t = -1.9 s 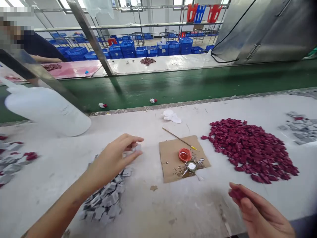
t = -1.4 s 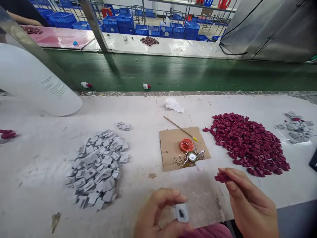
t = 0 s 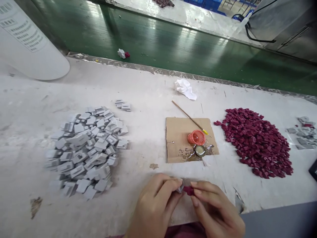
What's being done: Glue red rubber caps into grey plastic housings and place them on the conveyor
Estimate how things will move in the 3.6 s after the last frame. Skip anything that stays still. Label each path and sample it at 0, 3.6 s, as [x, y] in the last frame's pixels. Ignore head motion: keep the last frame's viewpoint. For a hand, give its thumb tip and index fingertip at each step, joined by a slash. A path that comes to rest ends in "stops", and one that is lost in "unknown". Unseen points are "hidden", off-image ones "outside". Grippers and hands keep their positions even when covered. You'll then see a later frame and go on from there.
grey plastic housing: [180, 188] [83, 14]
red rubber cap: [189, 190] [91, 9]
left hand: [175, 190]/[181, 187] [184, 202]/[188, 189]
right hand: [196, 199]/[196, 196] [216, 156]/[206, 151]

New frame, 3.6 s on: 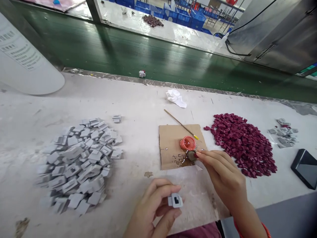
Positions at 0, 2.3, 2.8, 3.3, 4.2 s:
grey plastic housing: [175, 200] [177, 68] stops
red rubber cap: [196, 155] [180, 68] stops
grey plastic housing: hidden [116, 112] [168, 180] [171, 188] [175, 199]
red rubber cap: hidden hidden [226, 179] [196, 158] [182, 199]
left hand: [176, 207]/[181, 194] [127, 114]/[122, 108] [170, 189]/[163, 172] unknown

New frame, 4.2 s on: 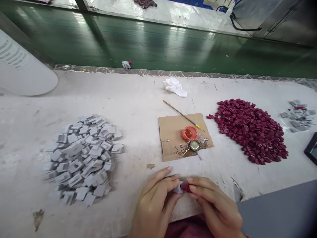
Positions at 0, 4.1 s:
grey plastic housing: [178, 188] [121, 57]
red rubber cap: [186, 188] [127, 60]
left hand: [175, 191]/[179, 186] [186, 203]/[183, 194]
right hand: [197, 196]/[190, 191] [210, 152]/[201, 148]

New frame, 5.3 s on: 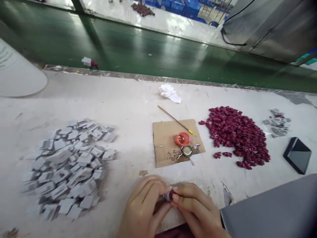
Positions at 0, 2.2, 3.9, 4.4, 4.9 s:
grey plastic housing: [167, 194] outside stops
red rubber cap: [172, 194] outside stops
grey plastic housing: hidden hidden [183, 55] [189, 44] [189, 44]
red rubber cap: hidden [197, 154] [189, 55] [195, 45] [195, 45]
red rubber cap: hidden hidden [241, 159] [239, 166] [235, 174]
right hand: [182, 208]/[174, 203] [205, 158]/[194, 153] [230, 170]/[225, 160] unknown

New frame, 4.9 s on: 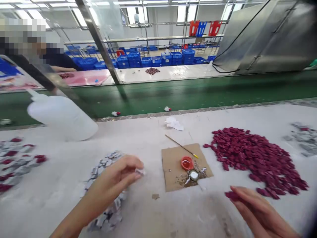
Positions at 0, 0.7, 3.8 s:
grey plastic housing: [140, 171] [182, 224] [150, 113]
red rubber cap: [231, 195] [191, 175] [153, 113]
left hand: [141, 171]/[144, 170] [183, 233]/[189, 218] unknown
right hand: [234, 205]/[232, 194] [202, 180]/[191, 177] [201, 180]/[191, 178]

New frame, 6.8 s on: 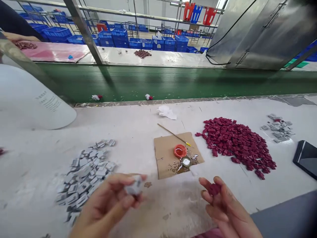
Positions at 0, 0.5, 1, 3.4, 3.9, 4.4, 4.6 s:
grey plastic housing: [134, 186] [164, 197] [176, 211] [153, 96] stops
red rubber cap: [214, 189] [199, 185] [191, 168] [168, 84] stops
grey plastic housing: hidden hidden hidden hidden [127, 148] [177, 214] [175, 207]
red rubber cap: hidden hidden hidden hidden [216, 177] [188, 162] [185, 161]
left hand: [130, 191]/[129, 185] [168, 212]/[165, 188] [175, 218]/[178, 203] [148, 102]/[147, 101] [128, 154]/[128, 149] [177, 224]/[175, 207] [177, 218]/[179, 200]
right hand: [223, 186]/[209, 182] [213, 189]/[206, 181] [207, 174]/[205, 166] unknown

